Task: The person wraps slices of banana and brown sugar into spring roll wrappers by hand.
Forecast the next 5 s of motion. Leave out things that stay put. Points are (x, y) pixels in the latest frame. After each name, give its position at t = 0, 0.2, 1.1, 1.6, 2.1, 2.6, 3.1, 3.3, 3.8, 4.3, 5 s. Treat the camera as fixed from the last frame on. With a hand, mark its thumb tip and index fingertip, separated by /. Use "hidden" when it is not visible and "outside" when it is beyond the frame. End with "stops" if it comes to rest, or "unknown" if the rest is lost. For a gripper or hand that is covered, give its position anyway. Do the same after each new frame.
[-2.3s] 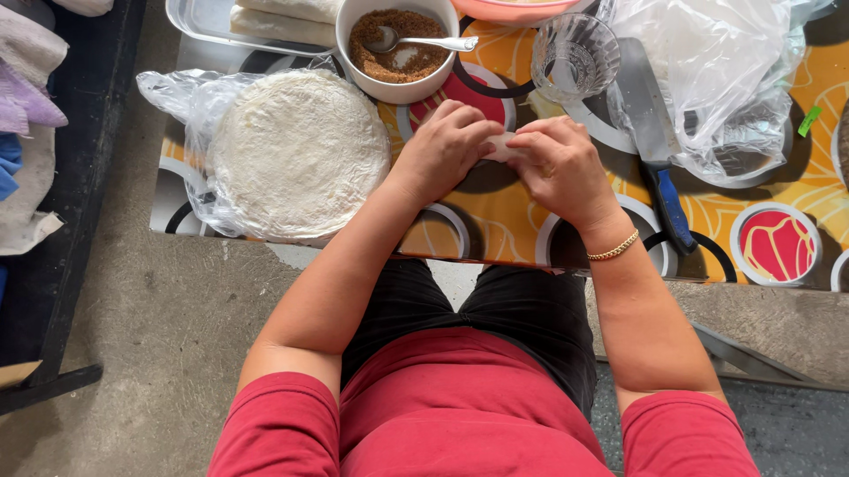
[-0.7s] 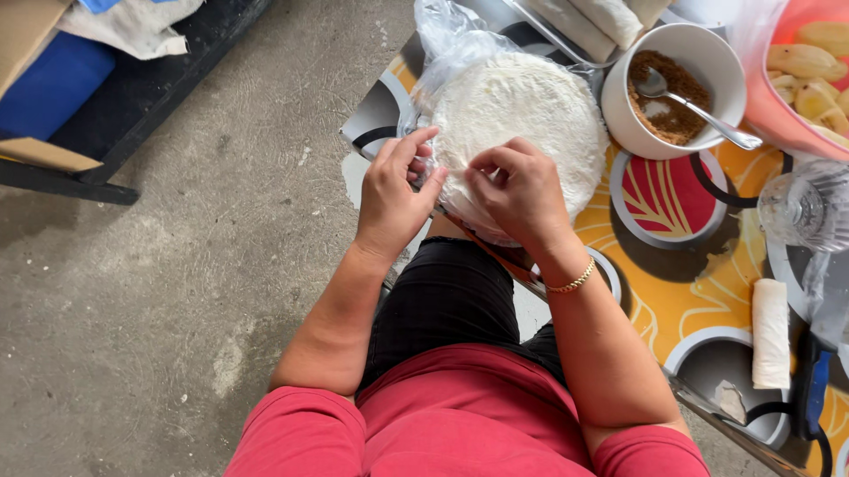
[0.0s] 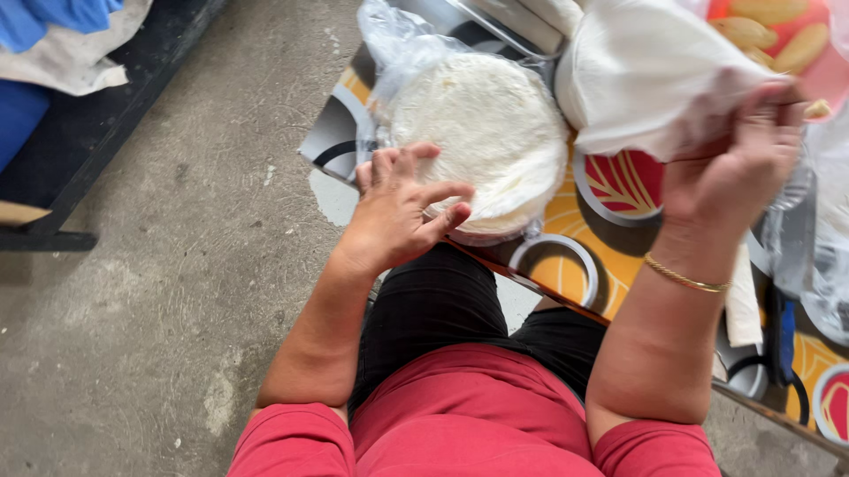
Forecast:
white spring roll: (743, 302) (743, 302) (743, 302) (736, 258) (635, 257) (644, 267) (645, 261) (648, 258) (655, 257) (650, 251) (643, 245)
thin round spring roll wrapper: (650, 80) (729, 171) (676, 220) (666, 231) (666, 231) (665, 225) (660, 221) (659, 218) (660, 218) (653, 214) (652, 213)
left hand: (470, 217)/(464, 195) (503, 231)/(490, 184) (601, 244)/(626, 247) (575, 275)/(597, 272) (569, 286)/(585, 282) (589, 281)/(598, 274) (601, 253)/(605, 245) (605, 244)/(606, 234) (610, 237)/(609, 229) (609, 234)/(607, 226) (612, 243)/(608, 226)
right hand: (742, 91)/(744, 97) (798, 155)/(795, 156) (674, 284)/(683, 271) (709, 272)/(742, 251) (627, 283)/(638, 253) (618, 303)/(644, 271) (620, 288)/(647, 271) (623, 285)/(654, 267) (649, 271)/(679, 258) (665, 258)/(678, 254) (632, 258)/(646, 240)

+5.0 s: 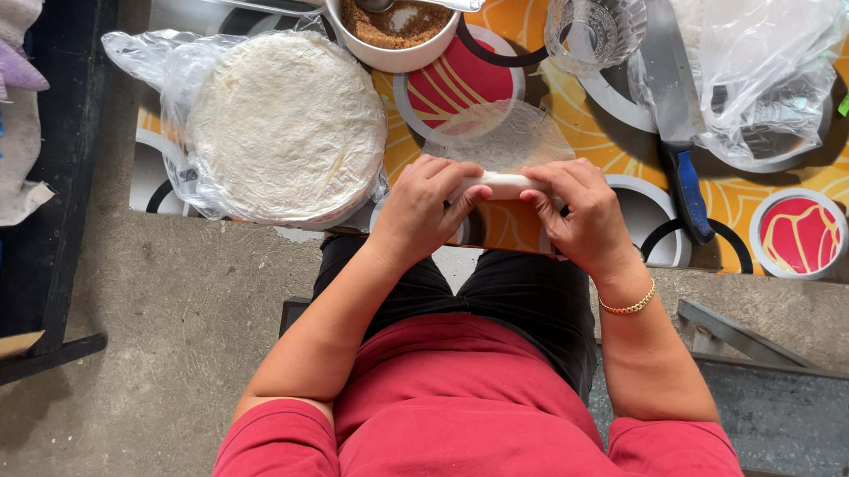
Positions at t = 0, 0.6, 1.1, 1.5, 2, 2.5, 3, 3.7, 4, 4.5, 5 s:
white spring roll: (504, 186) (502, 193) (504, 205) (503, 197) (507, 195) (506, 202) (509, 200) (511, 205) (519, 185) (513, 164) (514, 128)
thin round spring roll wrapper: (499, 148) (502, 156) (501, 163) (503, 159) (502, 159) (500, 165) (486, 161) (504, 166) (517, 158) (515, 147) (513, 128)
left hand: (484, 193)/(477, 175) (478, 186)/(479, 167) (484, 214)/(483, 191) (478, 186)/(478, 175) (511, 217)/(526, 176) (499, 226)/(521, 187) (498, 230)/(514, 194) (482, 229)/(511, 195) (488, 190)/(490, 169) (486, 176)/(510, 154) (497, 126)/(500, 105)
right hand: (521, 196)/(526, 172) (521, 188)/(524, 180) (520, 216)/(526, 197) (522, 190)/(525, 183) (574, 62)/(585, 27) (556, 87)/(584, 36) (505, 206)/(514, 122) (525, 233)/(535, 182) (542, 191)/(545, 178) (524, 179)/(522, 161) (528, 130)/(526, 110)

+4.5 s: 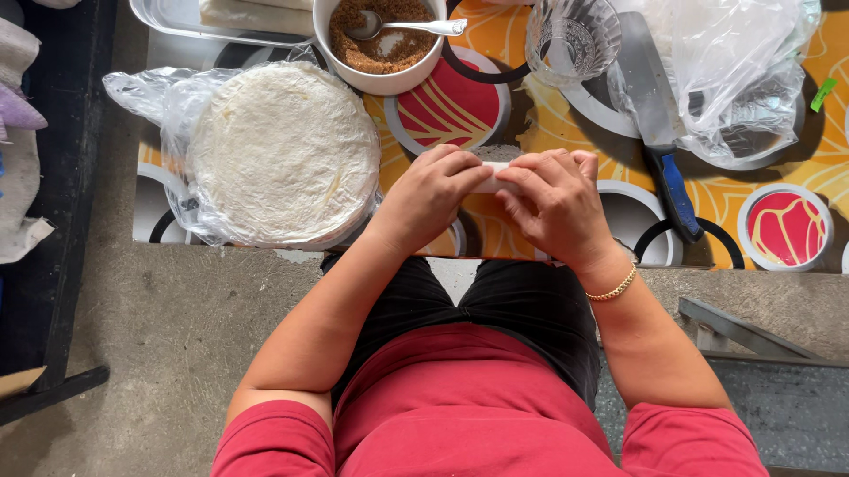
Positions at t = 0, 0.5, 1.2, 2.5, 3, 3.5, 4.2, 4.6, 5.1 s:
white spring roll: (494, 178) (493, 143) (510, 134) (508, 253) (510, 262) (499, 277) (495, 277) (491, 272) (478, 262)
thin round spring roll wrapper: (495, 162) (493, 143) hidden hidden hidden hidden hidden hidden hidden
small torn wrapper scrap: hidden hidden hidden hidden hidden hidden (568, 226) (545, 231) (627, 210)
left hand: (470, 190)/(492, 168) (478, 142)/(480, 122) (490, 147)/(494, 121) (499, 254)/(513, 244) (505, 267)/(519, 250) (516, 267)/(526, 251) (519, 250)/(533, 247) (512, 250)/(521, 240) (511, 251)/(513, 242)
right hand: (506, 191)/(503, 174) (507, 144)/(505, 126) (507, 157)/(510, 120) (507, 235)/(523, 185) (515, 249)/(511, 219) (531, 237)/(528, 226) (563, 219)/(559, 220) (556, 241)/(543, 204) (600, 206)/(611, 193)

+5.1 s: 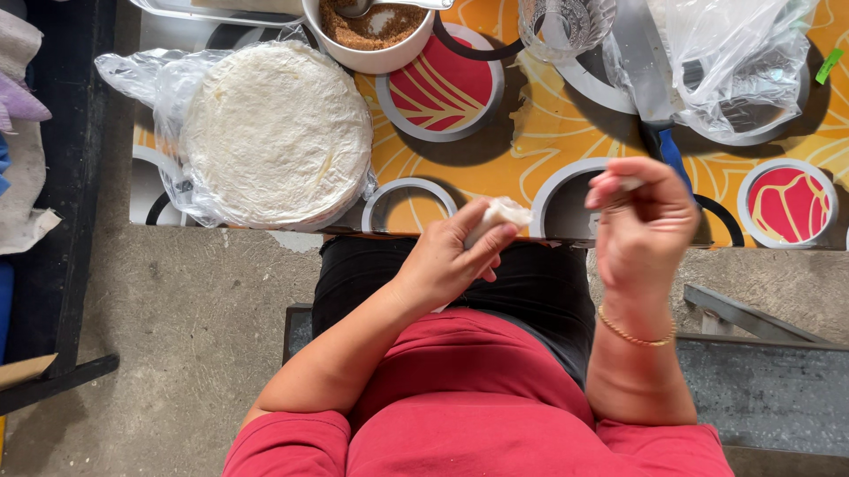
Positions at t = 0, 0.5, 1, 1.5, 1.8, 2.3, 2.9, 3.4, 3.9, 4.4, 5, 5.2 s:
white spring roll: (478, 241) (457, 177) (472, 195) (480, 198) (484, 198) (484, 199) (499, 207) (498, 231) (496, 238) (490, 241) (445, 248) (380, 191)
small torn wrapper scrap: (629, 183) (633, 137) (653, 125) (583, 167) (572, 167) (547, 180) stops
small torn wrapper scrap: hidden hidden hidden hidden hidden hidden hidden hidden hidden (573, 206) (562, 179) (560, 190)
left hand: (510, 229)/(513, 221) (467, 186)/(430, 121) (471, 178)/(471, 160) (480, 178)/(482, 167) (488, 177)/(486, 165) (491, 184)/(480, 155) (476, 177)/(501, 178) (517, 262)/(522, 192) (517, 248)/(520, 228) (522, 244)/(529, 229) (435, 211)/(482, 174) (382, 180)/(395, 124)
right hand: (602, 181)/(613, 166) (605, 174)/(615, 133) (584, 181)/(615, 122) (563, 174)/(595, 126) (575, 160)/(649, 95) (572, 162)/(647, 108) (502, 232)/(517, 203) (512, 239)/(517, 211) (521, 220)/(518, 212) (581, 194)/(573, 191) (550, 181)/(577, 151) (562, 190)/(560, 168)

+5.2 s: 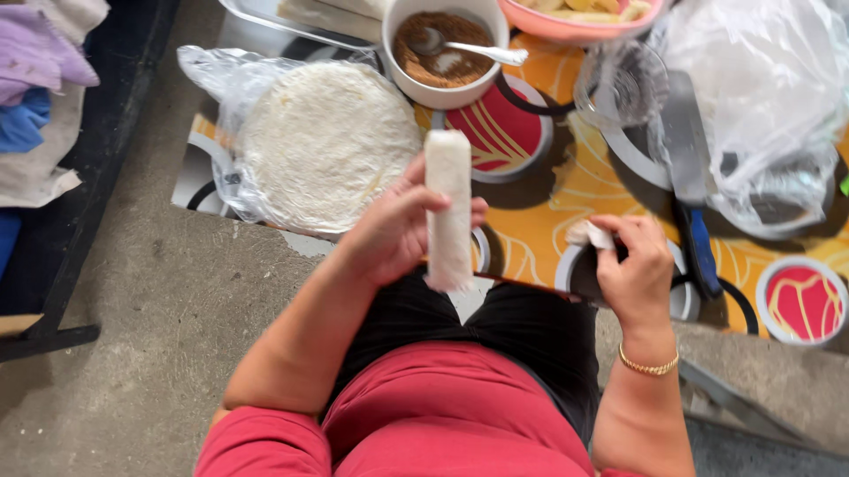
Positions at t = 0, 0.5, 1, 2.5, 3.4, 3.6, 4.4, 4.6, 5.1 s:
white spring roll: (448, 209) outside outside (369, 12) stops
small torn wrapper scrap: (600, 236) (605, 243) (602, 224) (706, 201) stops
thin round spring roll wrapper: hidden hidden hidden (359, 153) (588, 112) (492, 170) (495, 217) (503, 210) (530, 216)
crumpled white spring roll wrapper: hidden hidden hidden hidden (571, 118) (479, 175) (492, 218) (503, 213) (574, 227)
left hand: (441, 200)/(457, 150) outside outside (380, 167)/(354, 133) (395, 196)/(374, 165) (445, 226)/(479, 231) (446, 225)/(444, 208) (462, 217)/(460, 177) (517, 251)/(494, 158)
right hand: (595, 236)/(598, 216) (621, 245)/(614, 232) (617, 232)/(616, 221) (371, 126)/(359, 114) (613, 28)/(613, 23) (527, 218)/(524, 202) (536, 242)/(516, 228) (542, 227)/(545, 220) (615, 188)/(624, 194)

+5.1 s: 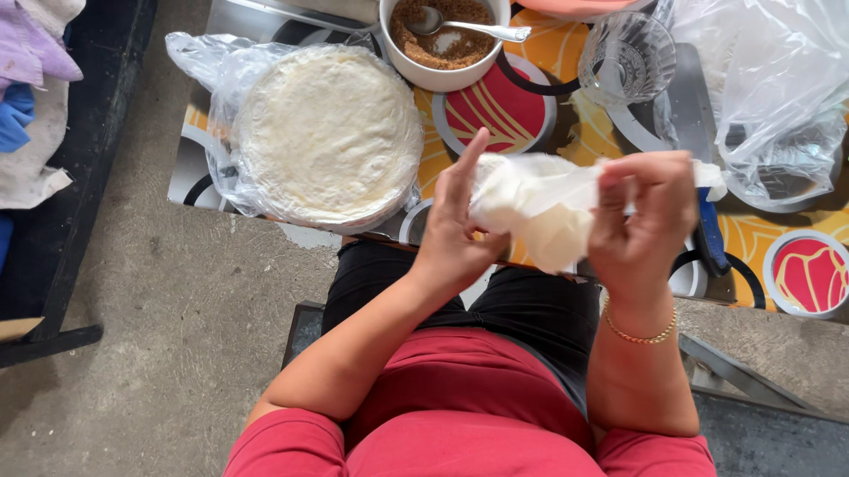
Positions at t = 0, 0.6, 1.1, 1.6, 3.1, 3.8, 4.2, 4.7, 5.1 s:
thin round spring roll wrapper: (517, 196) (503, 183) (506, 209) (542, 202) (543, 190) (531, 157) (556, 144) (531, 136) (531, 136)
crumpled white spring roll wrapper: (564, 205) (660, 189) (713, 222) (713, 222) (713, 222) (713, 222) (713, 222) (713, 222) (686, 195)
left hand: (506, 234)/(478, 136) (449, 185)/(438, 154) (518, 214)/(519, 204) (509, 167)/(510, 155) (514, 157)/(521, 131) (471, 120)/(497, 116) (484, 124)/(500, 111) (512, 222)/(514, 207) (514, 231)/(511, 209)
right hand: (606, 163)/(615, 169) (750, 178)/(765, 189) (558, 240)/(578, 175) (583, 214)/(594, 192) (607, 185)/(636, 148) (589, 167)/(594, 143) (613, 183)/(634, 136) (601, 170)/(615, 147) (634, 241)/(644, 228)

